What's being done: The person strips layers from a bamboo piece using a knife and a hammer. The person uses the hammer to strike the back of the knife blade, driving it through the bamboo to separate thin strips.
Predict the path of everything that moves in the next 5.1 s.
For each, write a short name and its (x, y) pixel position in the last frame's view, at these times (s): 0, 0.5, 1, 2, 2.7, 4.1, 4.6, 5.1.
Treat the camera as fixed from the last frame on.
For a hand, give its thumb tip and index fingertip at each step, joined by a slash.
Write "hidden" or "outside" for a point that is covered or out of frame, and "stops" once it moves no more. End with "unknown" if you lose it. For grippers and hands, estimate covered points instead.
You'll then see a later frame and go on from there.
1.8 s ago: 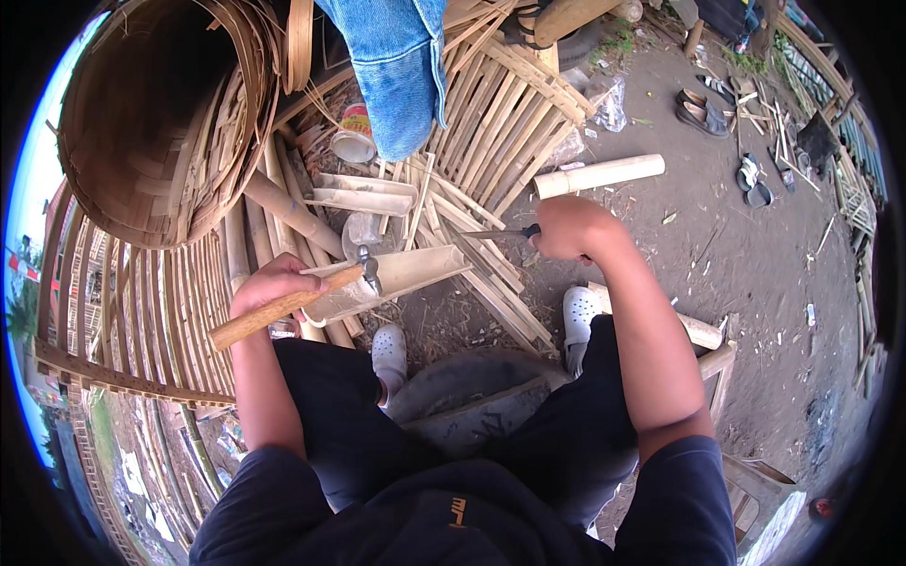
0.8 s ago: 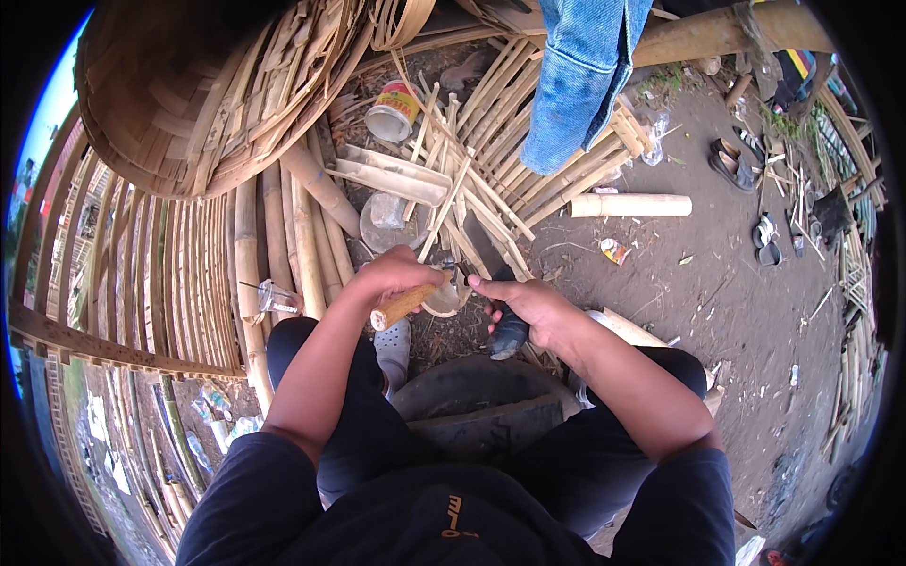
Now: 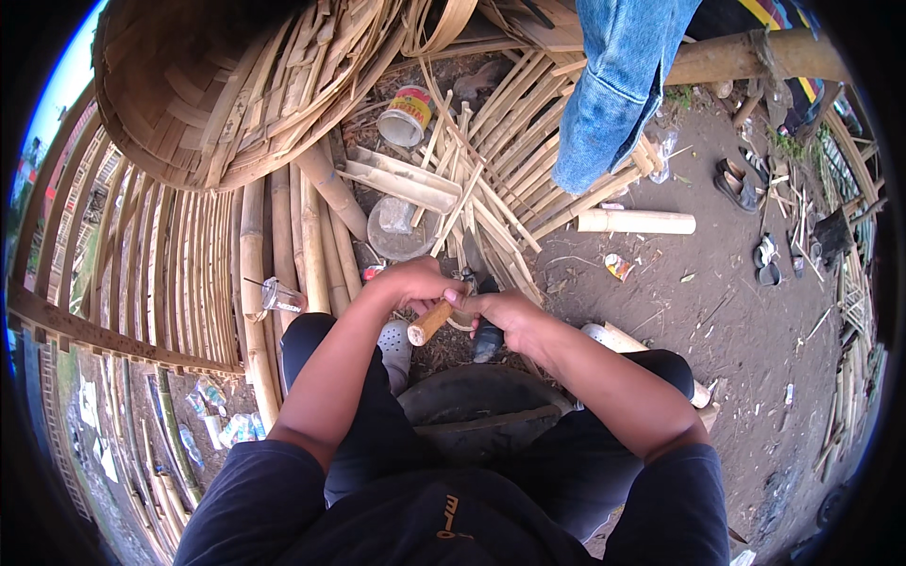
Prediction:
wooden-handled hammer: (442, 310) (465, 320) (472, 307) (491, 280) (498, 265) (462, 262) (462, 259) (455, 274)
black-handled knife: (487, 314) (491, 315) (493, 307) (508, 292) (514, 215) (491, 214) (485, 211) (473, 214)
split half-round bamboo piece: (462, 308) (455, 298) (453, 287) (445, 276) (454, 272) (445, 275) (440, 260) (455, 262)
left hand: (463, 291)/(446, 300) (470, 280)/(459, 288) (462, 294)/(450, 276) (421, 271)/(435, 244) (444, 245)/(447, 224) (443, 272)/(425, 302) (457, 252)/(445, 246) (494, 246)/(473, 250)
right hand: (446, 292)/(462, 306) (454, 303)/(461, 302) (461, 291)/(461, 296) (487, 256)/(484, 265) (497, 249)/(500, 246) (463, 256)/(469, 253) (458, 258)/(463, 253) (455, 272)/(465, 253)

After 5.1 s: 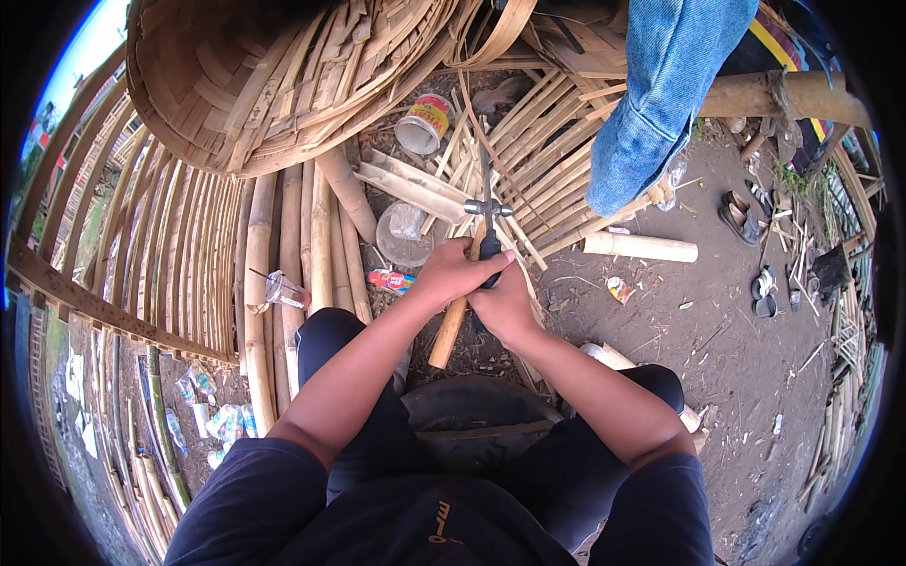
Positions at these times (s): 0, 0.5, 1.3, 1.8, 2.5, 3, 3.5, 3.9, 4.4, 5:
wooden-handled hammer: (466, 283) (467, 285) (455, 281) (450, 276) (443, 268) (450, 246) (447, 236) (454, 231) stops
black-handled knife: (488, 226) (488, 225) (469, 225) (462, 234) (451, 225) (432, 218) (424, 234) (417, 235) (394, 274) (404, 274)
left hand: (507, 259)/(485, 261) (499, 255)/(486, 259) (487, 254)/(479, 251) (476, 246)/(476, 252) (467, 231)/(470, 238) (455, 226)/(456, 227) (435, 219)/(436, 214) (437, 235)/(448, 223) (419, 238)/(410, 246) (420, 292)/(420, 286)
right hand: (466, 281)/(478, 264) (470, 285)/(482, 262) (448, 312)/(468, 267) (471, 273)/(472, 261) (428, 322)/(423, 325) (443, 324)/(445, 315) (484, 291)/(492, 235) (493, 288)/(494, 235) (495, 283)/(494, 235) (499, 278)/(497, 230)

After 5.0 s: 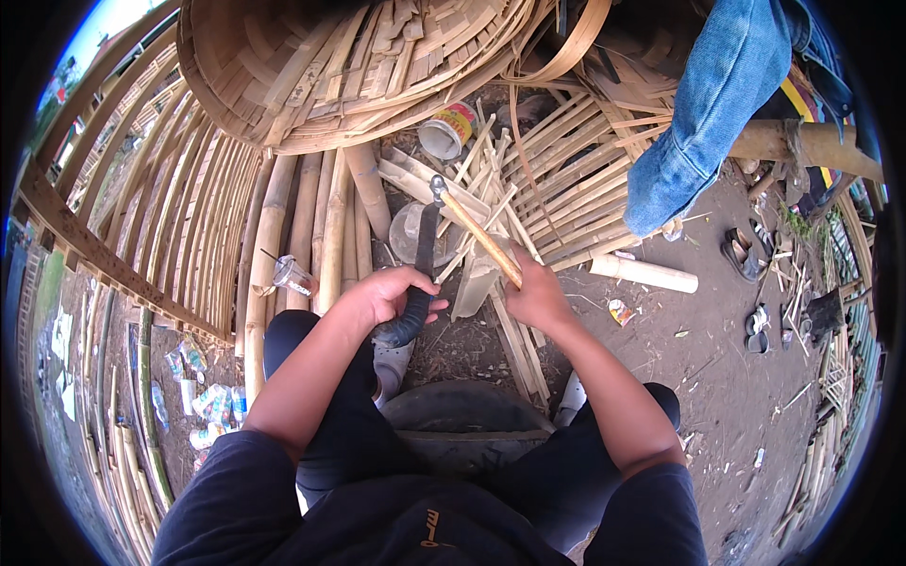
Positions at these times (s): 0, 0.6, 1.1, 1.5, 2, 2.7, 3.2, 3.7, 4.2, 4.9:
wooden-handled hammer: (478, 233) (479, 236) (483, 229) (484, 232) (494, 230) (489, 236) (512, 216) (521, 210) (526, 193) (524, 201)
black-handled knife: (423, 272) (406, 339) (403, 271) (424, 291) (435, 297) (445, 308) (437, 297) (443, 292) stops
left hand: (437, 291)/(436, 285) (421, 318)/(425, 333) (412, 302)/(413, 307) (418, 333)/(433, 339) (423, 341)/(438, 347) (439, 362)/(450, 361) (433, 346)/(442, 351) (425, 344)/(436, 349) (419, 344)/(432, 351) (424, 338)/(438, 343)
right hand: (516, 286)/(518, 240) (515, 283)/(515, 243) (510, 273)/(514, 231) (496, 278)/(501, 241) (501, 274)/(503, 241) (491, 277)/(494, 245) (511, 252)/(509, 259) (502, 253)/(517, 262) (499, 244)/(517, 247) (493, 247)/(514, 249)

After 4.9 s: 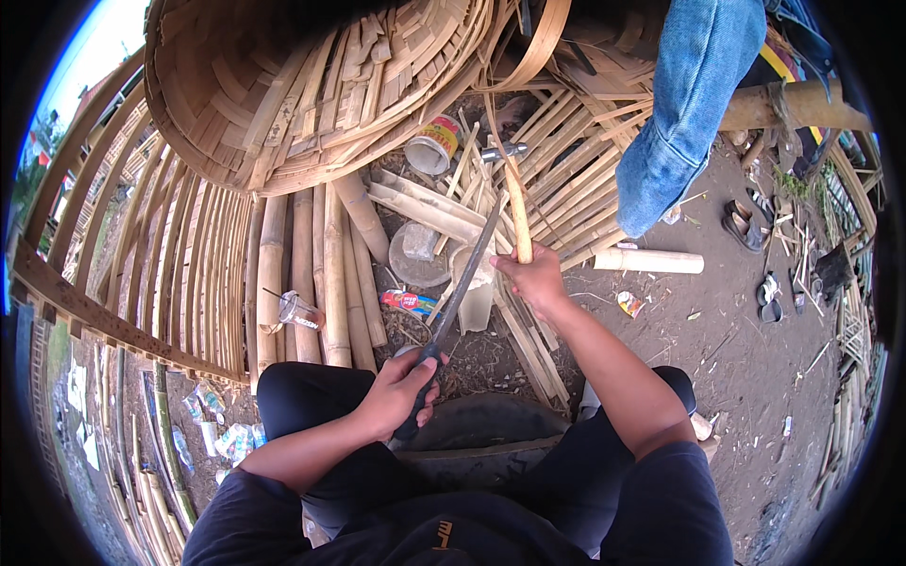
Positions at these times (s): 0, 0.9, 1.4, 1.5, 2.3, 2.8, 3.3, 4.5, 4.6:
wooden-handled hammer: (518, 209) (521, 204) (517, 240) (525, 238) (522, 237) (511, 238) (522, 229) stops
black-handled knife: (449, 314) (448, 298) (421, 287) (425, 286) (432, 297) (446, 305) (456, 320) stops
split half-round bamboo piece: (474, 286) (452, 295) stops
left hand: (434, 362)/(448, 364) (433, 334)/(441, 349) (424, 311)/(416, 335) (425, 309)/(419, 333) (434, 316)/(429, 345) (455, 337)/(446, 364) (464, 347)/(457, 372) (459, 345)/(465, 378) (459, 345)/(466, 378)
right hand: (493, 260)/(514, 260) (530, 246)/(536, 259) (537, 276)/(552, 288) (545, 273)/(560, 285) (547, 263)/(566, 277) (541, 260)/(561, 267) (547, 259)/(570, 267) stops

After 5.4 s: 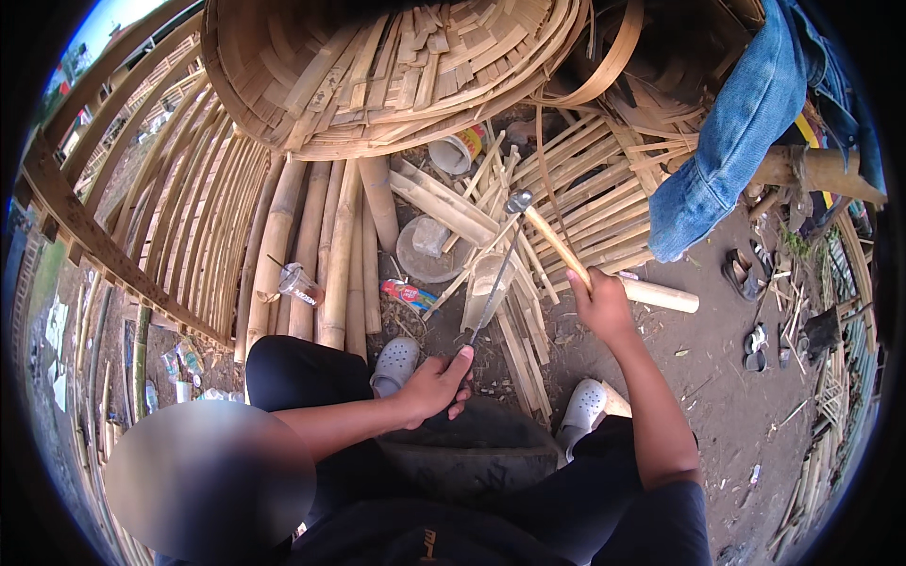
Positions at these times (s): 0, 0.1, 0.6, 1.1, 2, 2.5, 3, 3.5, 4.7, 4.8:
wooden-handled hammer: (553, 241) (555, 242) (556, 260) (558, 259) (556, 258) (597, 260) (560, 249) (559, 241) (597, 234) (642, 235)
black-handled knife: (478, 324) (472, 321) (470, 323) (475, 327) (474, 324) (444, 297) (448, 270) (456, 268) (456, 274) (458, 277)
left hand: (472, 348)/(467, 383) (468, 343)/(465, 379) (466, 338)/(465, 374) (470, 347)/(467, 384) (468, 347)/(465, 382) (438, 346)/(425, 342) (414, 306)/(400, 300) (416, 298)/(403, 292) (405, 304)/(401, 299) (408, 307)/(404, 302)
right hand: (570, 275)/(586, 289) (571, 278)/(588, 293) (578, 291)/(589, 299) (575, 289)/(594, 304) (567, 292)/(584, 305) (582, 285)/(588, 311) (571, 293)/(578, 310) (565, 282)/(578, 306) (607, 286)/(612, 306) (622, 289)/(621, 304)

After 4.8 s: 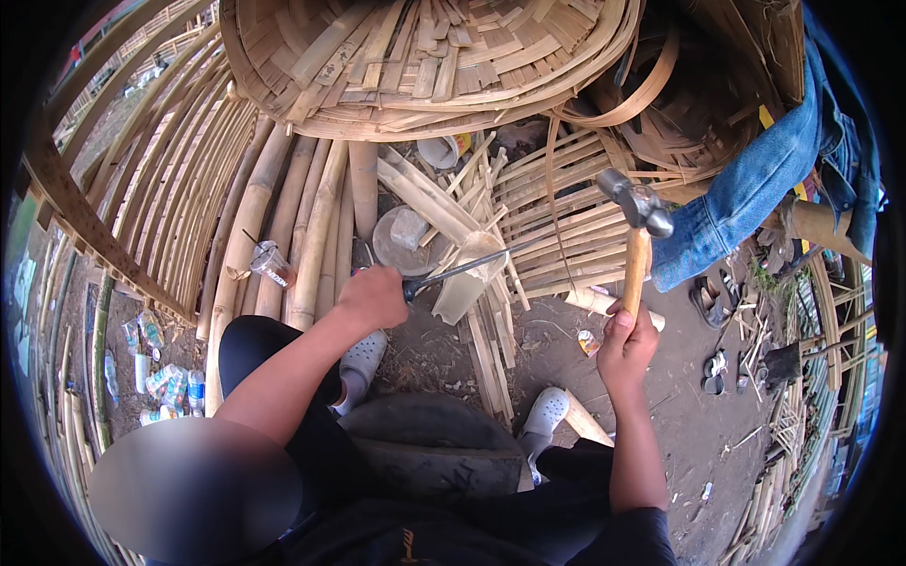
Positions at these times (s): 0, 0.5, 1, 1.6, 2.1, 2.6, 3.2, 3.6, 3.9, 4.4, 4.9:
wooden-handled hammer: (637, 259) (598, 245) (544, 291) (587, 264) (552, 280) (541, 304) (553, 277) (553, 281) (556, 288) (563, 286) (537, 283)
black-handled knife: (446, 275) (442, 287) (421, 264) (435, 274) (450, 270) (464, 276) (465, 274) (503, 223) (470, 243) (447, 266) (453, 255)
left hand: (391, 300)/(387, 293) (394, 319)/(386, 306) (386, 302)/(377, 292) (400, 312)/(391, 297) (412, 297)/(407, 288) (430, 303)/(422, 288) (410, 313)/(393, 297) (408, 282)/(397, 253) (437, 287)/(408, 271) (429, 303)/(406, 297) (410, 272)/(401, 261)
right hand: (613, 308)/(607, 321) (598, 292)/(599, 305) (560, 322)/(572, 339) (582, 308)/(581, 329) (551, 311)/(546, 339) (539, 343)/(534, 369) (539, 306)/(521, 321) (536, 309)/(518, 327) (543, 317)/(526, 337) (550, 315)/(535, 337) (529, 315)/(516, 337)

